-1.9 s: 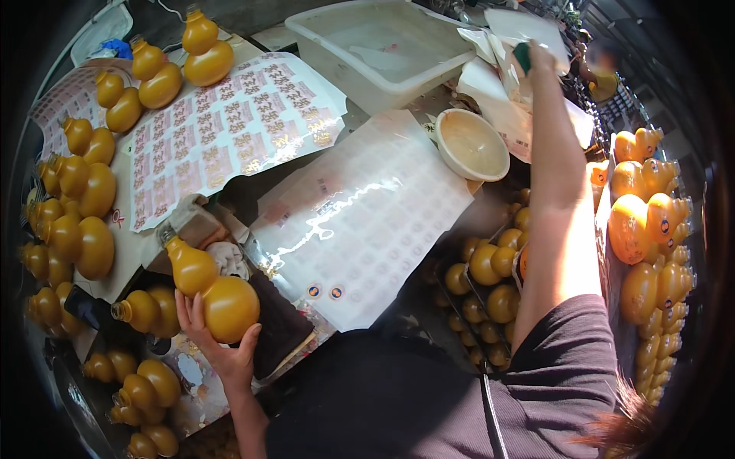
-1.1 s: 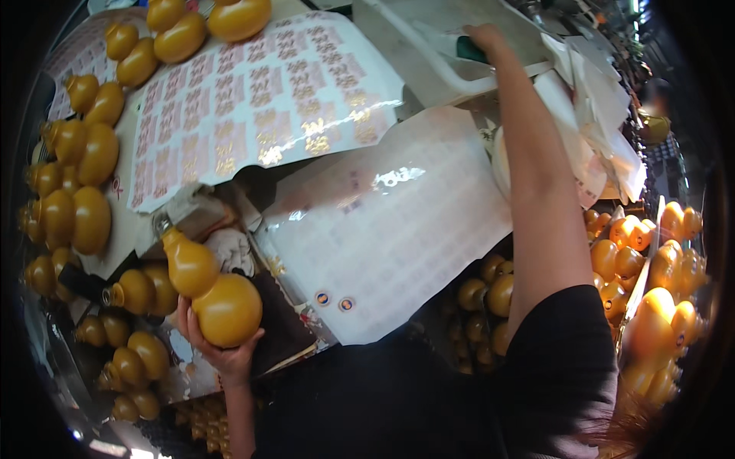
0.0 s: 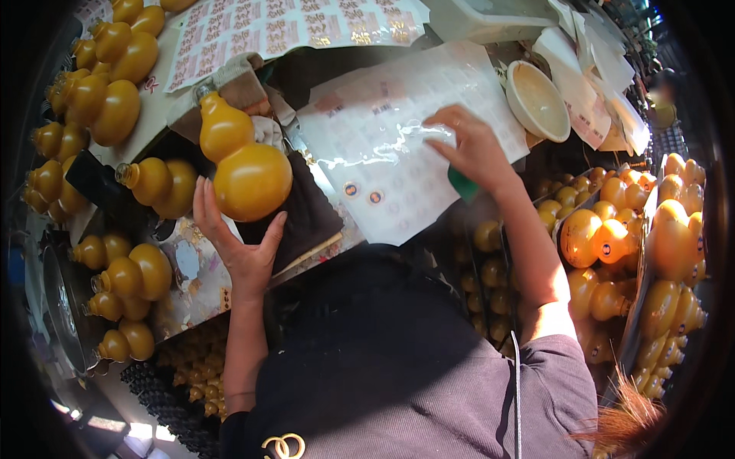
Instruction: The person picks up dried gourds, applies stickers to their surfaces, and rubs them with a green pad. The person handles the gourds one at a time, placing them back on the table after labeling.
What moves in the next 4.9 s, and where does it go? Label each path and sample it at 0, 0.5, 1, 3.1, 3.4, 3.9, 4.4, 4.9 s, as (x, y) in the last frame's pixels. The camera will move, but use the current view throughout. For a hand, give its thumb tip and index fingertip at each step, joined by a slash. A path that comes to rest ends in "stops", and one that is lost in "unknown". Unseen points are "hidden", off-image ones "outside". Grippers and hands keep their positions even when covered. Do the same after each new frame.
green scraper pad: (463, 182) (466, 215) (468, 248) (599, 113) (612, 111) (626, 109) (619, 80) (548, 86)
nearly empty white decal sheet: (408, 138) (409, 135) (418, 126) (542, 74) (576, 34) (577, 78) (563, 78) (578, 73)
round blue and orange sticker: (350, 189) (350, 189) hidden hidden hidden (545, 173) (518, 196) (382, 199)
left hand: (277, 213)/(211, 183) (337, 252)/(337, 234) (401, 217)/(399, 211) (529, 106)/(501, 38) (580, 67)/(562, 15) (558, 157)/(515, 123) (542, 173)/(508, 118) (401, 172)/(408, 147)
right hand: (433, 143)/(432, 123) (413, 239)/(413, 232) (430, 213)/(428, 213) (619, 87)/(617, 76) (638, 78)/(636, 68) (646, 98)/(646, 93) (641, 76)/(644, 75) (535, 65)/(532, 65)

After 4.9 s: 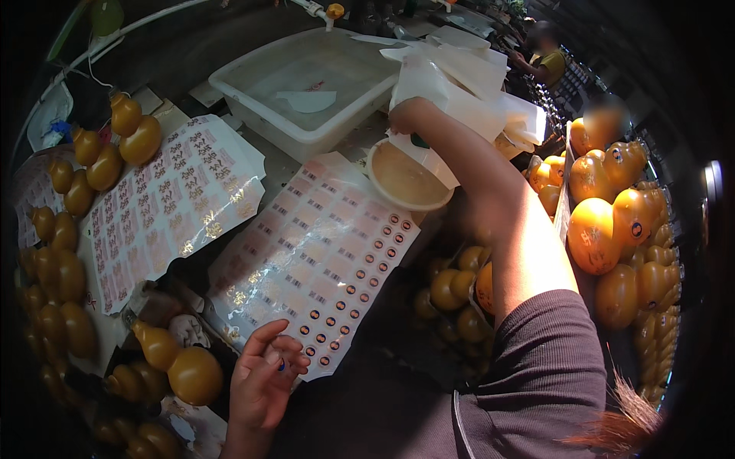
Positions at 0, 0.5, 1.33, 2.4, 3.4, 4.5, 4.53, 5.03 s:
green scraper pad: (419, 140) (469, 122) hidden (309, 113) (265, 115) (469, 88) (463, 82) (316, 182)
nearly empty white decal sheet: (442, 109) (445, 111) (454, 97) (443, 118) stops
round blue and orange sticker: (281, 366) (281, 366) (250, 384) hidden (224, 450) (217, 454) (218, 456) hidden
left hand: (275, 356)/(280, 322) (275, 356)/(283, 328) (243, 374)/(248, 351) (207, 457)/(191, 417) (217, 449)/(201, 412) (209, 455)/(197, 417) (210, 458)/(198, 419) unknown
right hand: (398, 127)/(396, 128) (453, 102)/(446, 100) (414, 111)/(417, 110) (308, 93)/(314, 93) (224, 105)/(223, 114) (472, 46)/(477, 55) (465, 40)/(465, 48) (298, 130)/(282, 146)

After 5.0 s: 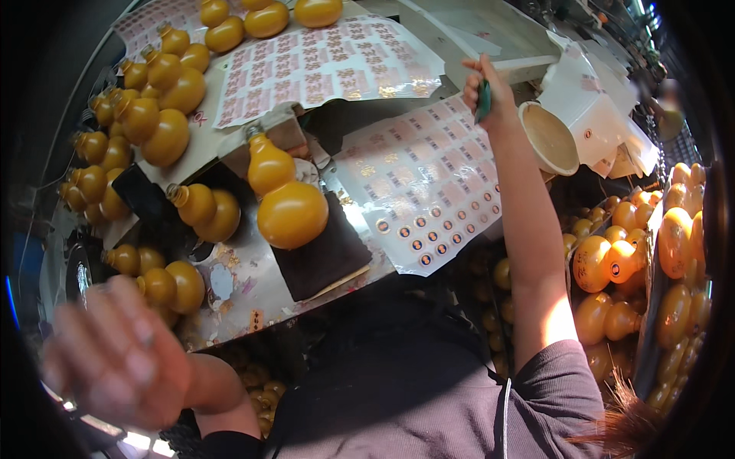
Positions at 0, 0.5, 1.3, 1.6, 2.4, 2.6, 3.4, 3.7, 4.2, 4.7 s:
green scraper pad: (482, 102) (472, 132) (493, 265) (470, 265) (413, 312) (380, 313) (339, 186) (353, 163) (345, 191) (343, 201)
round blue and orange sticker: hidden hidden hidden hidden (299, 267) (315, 258) (279, 154) (281, 163) (282, 167) (278, 169)
right hand: (484, 54)/(463, 63) (462, 85)/(453, 92) (503, 214)/(498, 226) (473, 224)/(473, 240) (371, 264)/(368, 243) (325, 265)/(327, 256) (287, 155)/(294, 159) (291, 159)/(297, 156) (286, 149)/(300, 162) (278, 164)/(290, 168)

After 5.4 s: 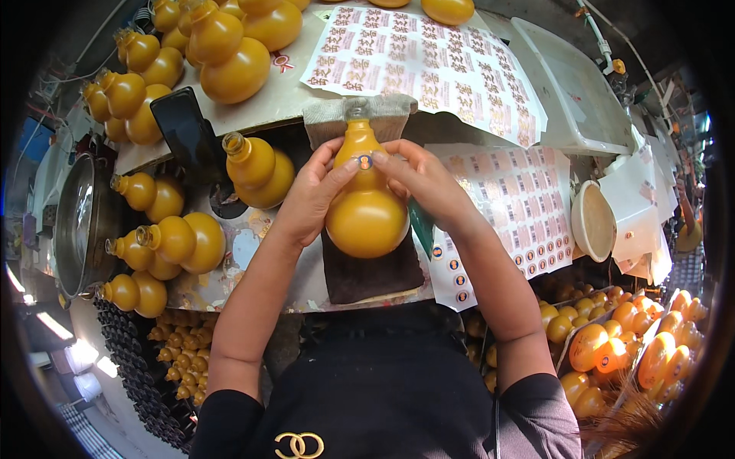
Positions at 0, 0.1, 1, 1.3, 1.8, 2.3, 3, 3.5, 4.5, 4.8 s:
green scraper pad: (421, 226) (422, 226) (423, 224) (425, 220) (422, 219) (424, 223) (423, 224) (434, 180) (388, 147) (384, 122)
left hand: (354, 157)/(356, 141) (354, 157)/(355, 141) (359, 159)/(356, 141) (356, 159)/(357, 141) (355, 151)/(359, 141) (358, 162)/(356, 141) (351, 153)/(357, 142) (373, 175)/(361, 143) (373, 175)/(355, 140) (355, 169)/(354, 141)
right hand: (375, 159)/(373, 161) (372, 159)/(373, 161) (371, 159)/(373, 161) (376, 157)/(373, 162) (374, 149)/(373, 163) (372, 161)/(372, 159) (373, 162)/(373, 161) (420, 132)/(411, 159) (386, 146)/(381, 129) (383, 141)/(373, 120)

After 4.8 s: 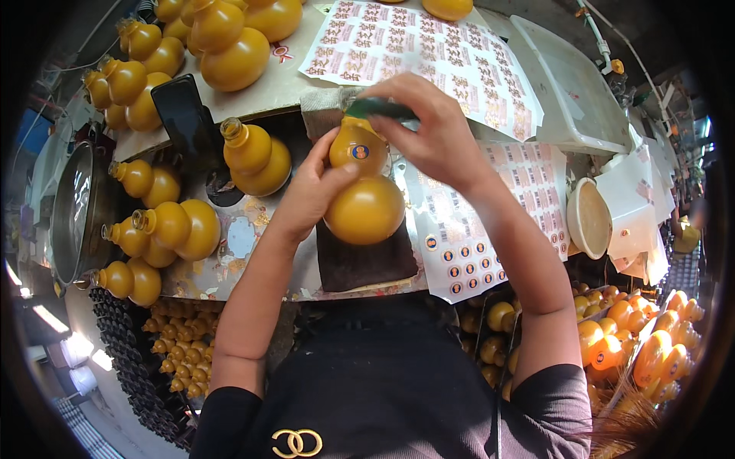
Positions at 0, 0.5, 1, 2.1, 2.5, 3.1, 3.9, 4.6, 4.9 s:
green scraper pad: (380, 110) (370, 182) (371, 185) (465, 180) (521, 154) (427, 308) (420, 254) stops
gold lettering decal: hidden hidden hidden hidden (496, 114) (363, 224) (360, 191) stops
left hand: (351, 156)/(350, 130) (320, 131)/(355, 127) (323, 129)/(358, 126) (287, 168)/(303, 146) (356, 256)/(317, 185) (362, 246)/(326, 175) (348, 213)/(333, 170) stops
right hand: (379, 129)/(369, 108) (395, 192)/(371, 189) (396, 195)/(377, 189) (491, 148)/(474, 159) (525, 118)/(518, 125) (403, 239)/(382, 235) (385, 203)/(387, 176) (384, 213)/(390, 175) (381, 214)/(389, 176)

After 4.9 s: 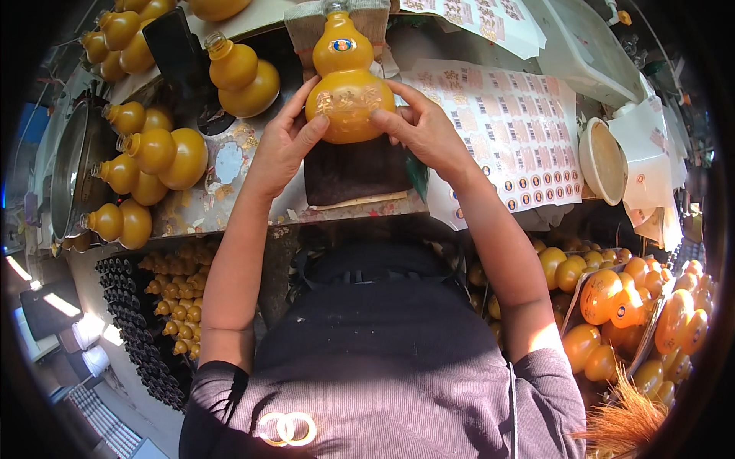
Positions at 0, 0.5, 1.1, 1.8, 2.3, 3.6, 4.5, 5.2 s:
green scraper pad: (417, 174) (417, 171) (418, 174) (376, 138) (421, 136) (416, 141) (416, 149) (410, 153)
left hand: (332, 119)/(318, 81) (326, 108)/(319, 80) (324, 109)/(322, 82) (326, 95)/(327, 74) (320, 90)/(324, 76) (322, 87)/(331, 78) (321, 90)/(327, 78) (310, 84)/(330, 79)
right hand: (370, 117)/(382, 91) (371, 106)/(380, 90) (378, 103)/(378, 96) (371, 136)/(393, 120) (414, 128)/(430, 123) (381, 83)/(373, 97) (386, 90)/(376, 102) (388, 85)/(374, 102)

